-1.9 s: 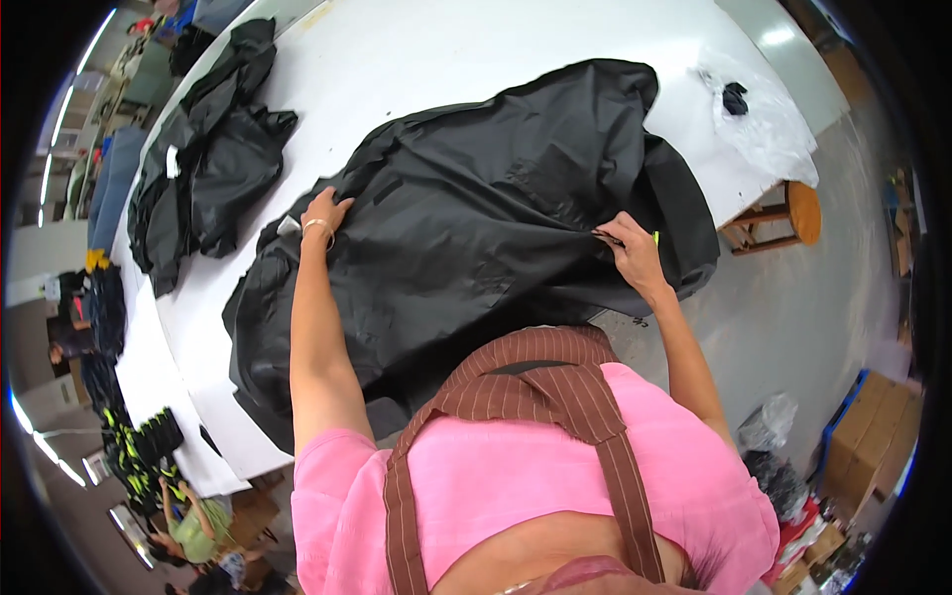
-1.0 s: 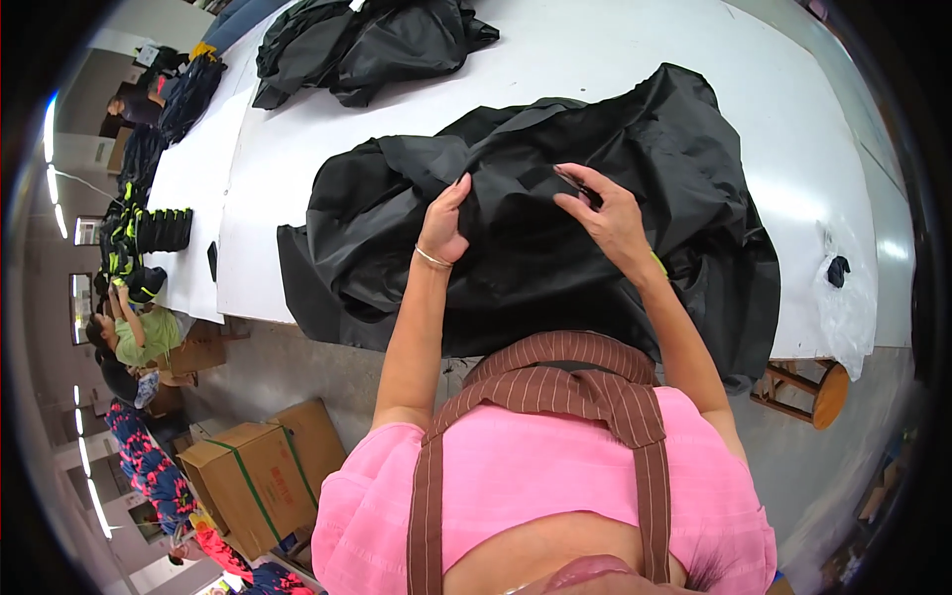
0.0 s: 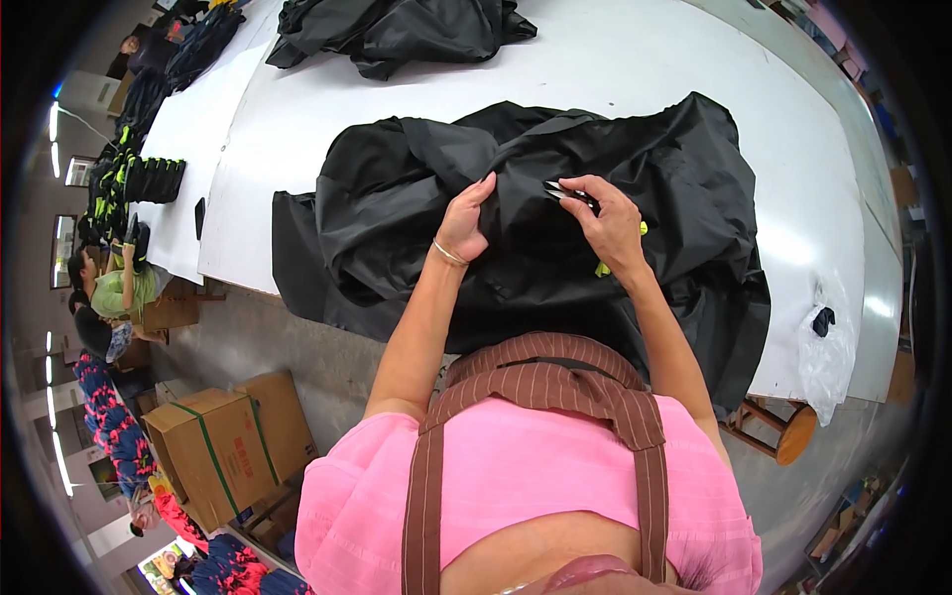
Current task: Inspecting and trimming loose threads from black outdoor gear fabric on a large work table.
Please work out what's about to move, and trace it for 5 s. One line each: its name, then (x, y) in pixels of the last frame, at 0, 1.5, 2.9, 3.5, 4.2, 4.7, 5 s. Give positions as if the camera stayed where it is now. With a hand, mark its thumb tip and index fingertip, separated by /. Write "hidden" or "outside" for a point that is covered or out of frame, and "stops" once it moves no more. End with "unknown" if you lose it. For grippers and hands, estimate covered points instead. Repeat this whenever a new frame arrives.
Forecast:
large black fabric cover: (535, 216) (559, 189) (548, 54) (545, 218) (541, 218) (583, 244) (593, 243)
thread snips with neon yellow ribbon: (574, 195) (710, 223) (883, 218) (723, 353) (735, 273) (756, 400) (757, 336)
left hand: (488, 173)/(514, 172) (465, 253)/(465, 227) (246, 149)/(254, 157) (356, 207)/(340, 203) (336, 190)/(334, 199) (325, 251)/(309, 248) (481, 197)/(484, 186)
right hand: (567, 201)/(568, 186) (703, 213)/(695, 204) (868, 227)/(864, 193) (718, 355)/(717, 340) (733, 267)/(749, 256) (751, 386)/(756, 383) (748, 330)/(757, 319)

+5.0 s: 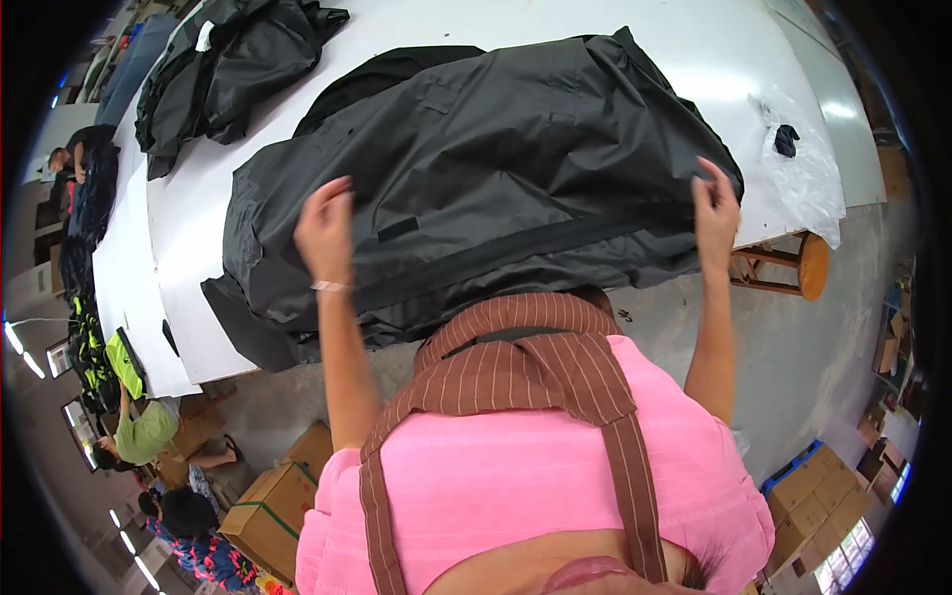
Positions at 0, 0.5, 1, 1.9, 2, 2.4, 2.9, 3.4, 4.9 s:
large black fabric cover: (476, 178) (484, 173) (484, 169) (477, 166) (476, 166) (477, 167) (473, 169) (432, 196) (390, 220)
thread snips with neon yellow ribbon: (711, 186) (600, 121) (577, 120) (576, 120) (575, 120) (569, 114) (574, 122) (559, 115) (451, 197)
left hand: (342, 200)/(342, 188) (541, 145)/(533, 135) (544, 142)/(548, 134) (544, 144)/(552, 126) (545, 144)/(553, 126) (544, 145)/(552, 126) (544, 146)/(552, 126) (503, 177)/(513, 161) (415, 238)/(416, 222)
right hand: (697, 184)/(702, 167) (595, 123)/(595, 108) (580, 124)/(579, 107) (578, 127)/(569, 115) (579, 128)/(570, 114) (578, 116)/(571, 106) (581, 123)/(575, 114) (563, 125)/(555, 113) (455, 198)/(448, 193)

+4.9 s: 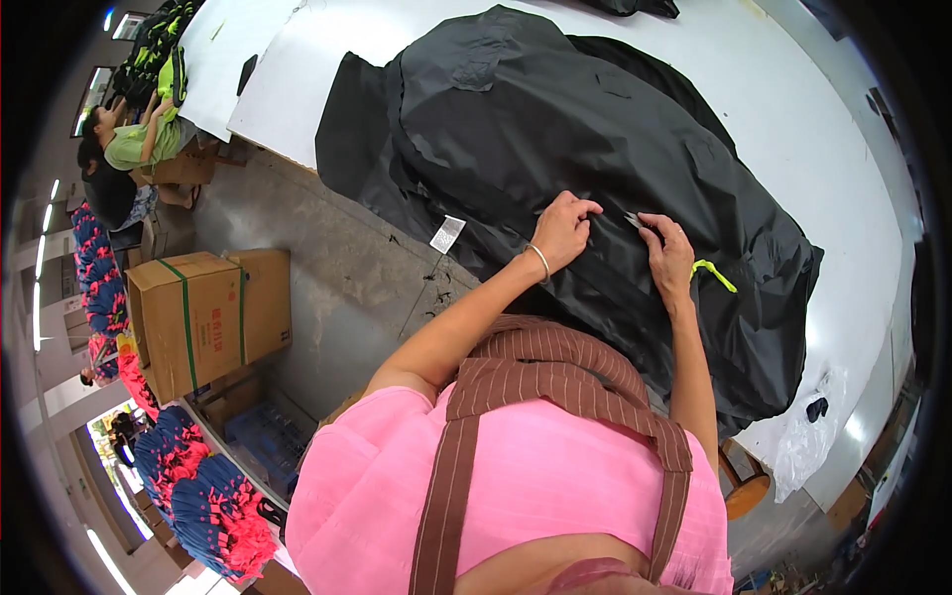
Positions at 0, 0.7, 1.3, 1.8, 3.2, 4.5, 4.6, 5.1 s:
large black fabric cover: (580, 186) (608, 191) (607, 192) (607, 193) (603, 195) (602, 190) (603, 192) (593, 190)
thread snips with neon yellow ribbon: (641, 225) (637, 228) (636, 225) (644, 228) (628, 229) (630, 228) (630, 228) (637, 247)
left hand: (585, 219)/(598, 210) (583, 219)/(597, 208) (596, 212)/(606, 201) (594, 214)/(603, 201) (593, 216)/(602, 204) (597, 217)/(603, 209) (597, 216)/(604, 209) (529, 161)/(542, 155)
right hand: (643, 229)/(642, 220) (641, 230)/(641, 221) (642, 229)/(643, 220) (640, 231)/(626, 215) (632, 233)/(631, 219) (635, 231)/(634, 221) (636, 231)/(633, 221) (625, 269)/(639, 227)

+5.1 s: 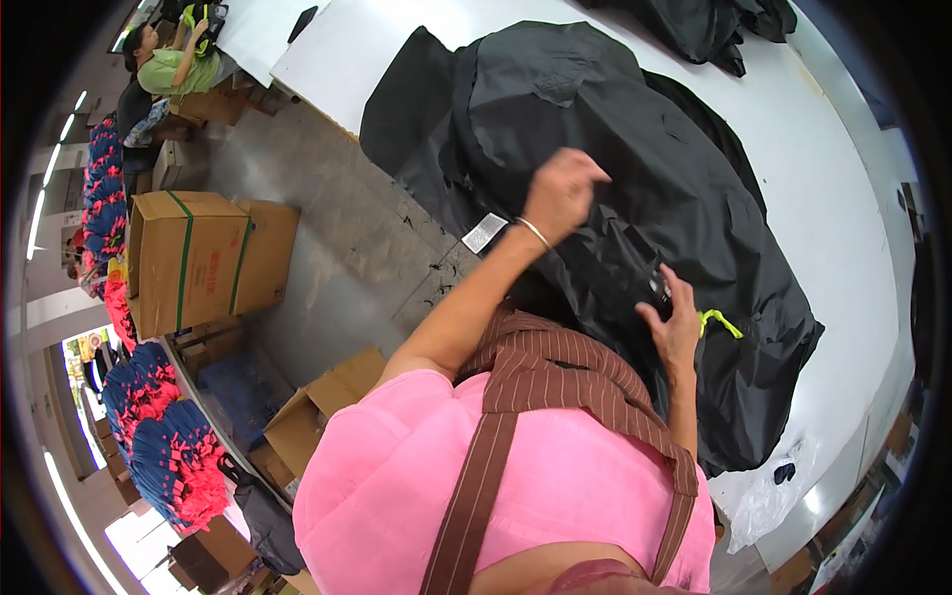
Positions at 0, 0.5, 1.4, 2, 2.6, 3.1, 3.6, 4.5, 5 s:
large black fabric cover: (632, 223) (655, 225) (642, 234) (652, 248) (643, 254) (683, 291) (673, 288) (705, 303) (690, 293)
thread snips with neon yellow ribbon: (660, 287) (679, 314) (770, 340) (759, 411) (727, 401) (724, 409) (723, 398) (781, 431) (743, 429)
left hand: (581, 182)/(596, 179) (487, 74)/(469, 70) (415, 166)/(390, 162) (390, 167)/(381, 162) (650, 168)/(666, 155) (669, 265)/(679, 253) (706, 352)/(737, 328) (723, 342)/(739, 332) (737, 350)/(764, 350)
right hand: (644, 305)/(667, 269) (680, 319)/(682, 309) (773, 311)/(803, 319) (748, 400)/(773, 380) (718, 385)/(746, 375) (714, 396)/(741, 387) (721, 386)/(725, 382) (783, 424)/(792, 419) (738, 412)/(755, 416)

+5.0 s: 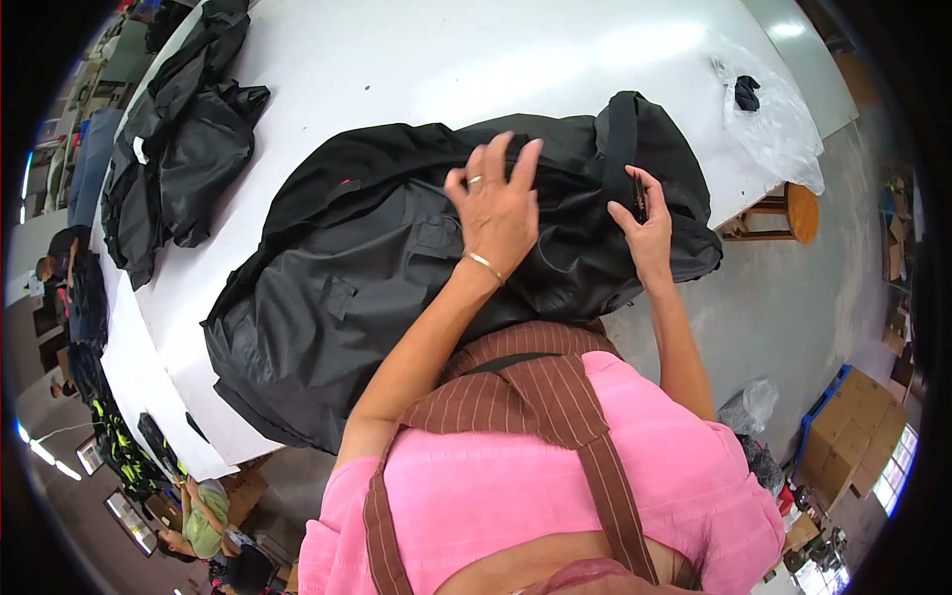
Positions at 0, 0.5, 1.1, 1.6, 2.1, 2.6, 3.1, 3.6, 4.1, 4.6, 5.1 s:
large black fabric cover: (439, 256) (440, 255) (442, 260) (406, 273) (399, 274) (403, 269) (406, 274) (402, 278) (396, 282) (390, 283) (386, 283)
thread snips with neon yellow ribbon: (640, 196) (617, 182) (651, 191) (586, 141) (451, 203) (451, 233) (457, 223) (457, 233) (434, 235) (460, 215) (424, 234)
left hand: (524, 198)/(530, 159) (575, 231)/(588, 210) (575, 235)/(589, 218) (427, 260)/(417, 234) (420, 252)/(407, 235) (440, 236)/(434, 232) (436, 225)/(429, 223) (421, 224)/(415, 226) (407, 233)/(406, 236) stops
right hand: (612, 202)/(630, 170) (599, 189)/(617, 164) (624, 199)/(626, 177) (574, 142)/(566, 119) (453, 213)/(443, 194) (453, 236)/(444, 218) (458, 231)/(450, 213) (457, 240)/(447, 220) (438, 242)/(423, 221) (446, 212)/(429, 192) (428, 239)/(419, 229)

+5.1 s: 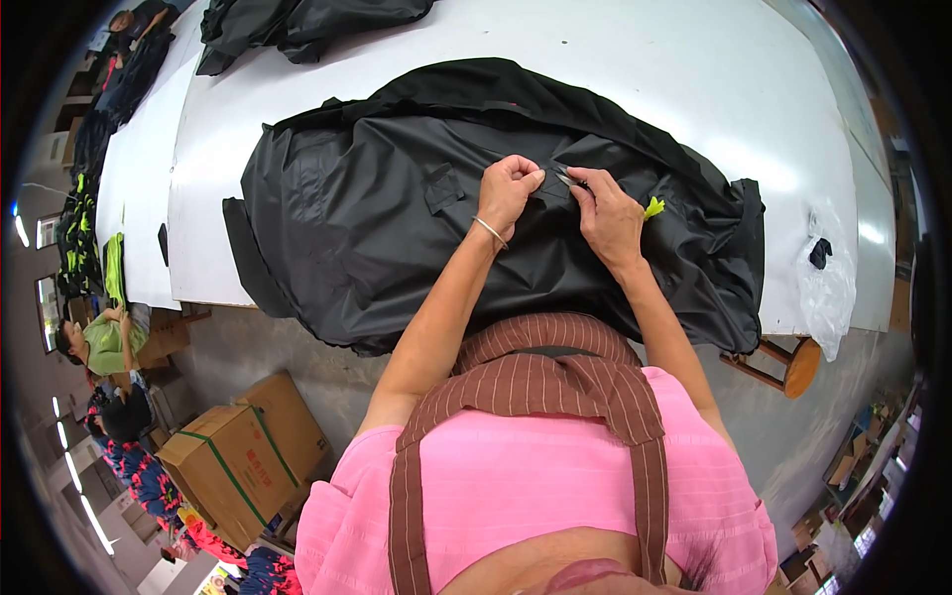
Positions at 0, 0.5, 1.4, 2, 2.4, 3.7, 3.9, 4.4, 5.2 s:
large black fabric cover: (498, 201) (484, 211) (468, 203) (487, 180) (491, 170) (478, 201) stops
thread snips with neon yellow ribbon: (576, 181) (551, 164) (530, 111) (574, 51) (548, 112) (521, 178) (503, 181) (497, 184) (492, 179)
left hand: (542, 173)/(541, 175) (524, 183)/(529, 179) (471, 229)/(462, 208) (477, 213)/(477, 196) (494, 159)/(493, 153) (475, 203)/(463, 201) (471, 198)/(462, 198) (471, 195)/(464, 198) (471, 189)/(467, 193)
right hand: (576, 188)/(574, 175) (548, 172)/(544, 155) (516, 117)/(517, 97) (558, 54)/(559, 52) (549, 120)/(543, 117) (525, 191)/(513, 171) (508, 185)/(498, 170) (504, 188)/(498, 179) (497, 179)/(495, 173)

